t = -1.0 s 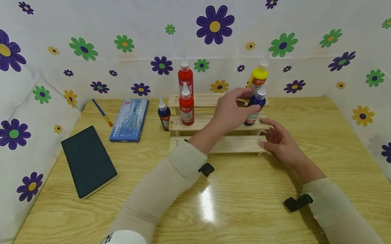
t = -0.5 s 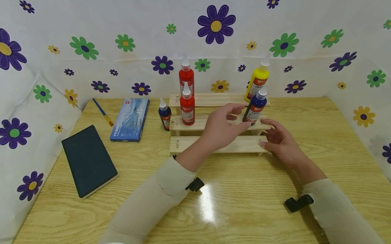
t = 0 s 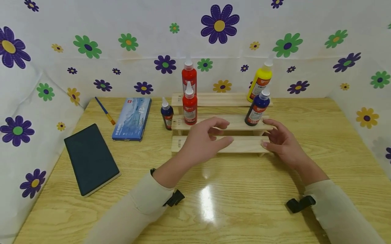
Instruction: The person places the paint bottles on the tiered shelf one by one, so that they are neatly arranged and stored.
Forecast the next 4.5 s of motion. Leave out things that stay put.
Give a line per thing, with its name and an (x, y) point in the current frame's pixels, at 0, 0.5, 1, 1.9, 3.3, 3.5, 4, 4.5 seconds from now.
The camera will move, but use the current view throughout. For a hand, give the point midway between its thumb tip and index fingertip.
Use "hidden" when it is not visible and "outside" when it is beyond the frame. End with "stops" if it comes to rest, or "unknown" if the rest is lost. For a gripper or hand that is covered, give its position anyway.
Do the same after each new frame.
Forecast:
small dark blue paint bottle: (167, 115) (167, 115) (167, 115) (166, 116) (150, 123) (149, 127) (160, 131) (179, 133)
left hand: (231, 131) (201, 136) (170, 117) (168, 107) (148, 114) (147, 117) (158, 121) (180, 121)

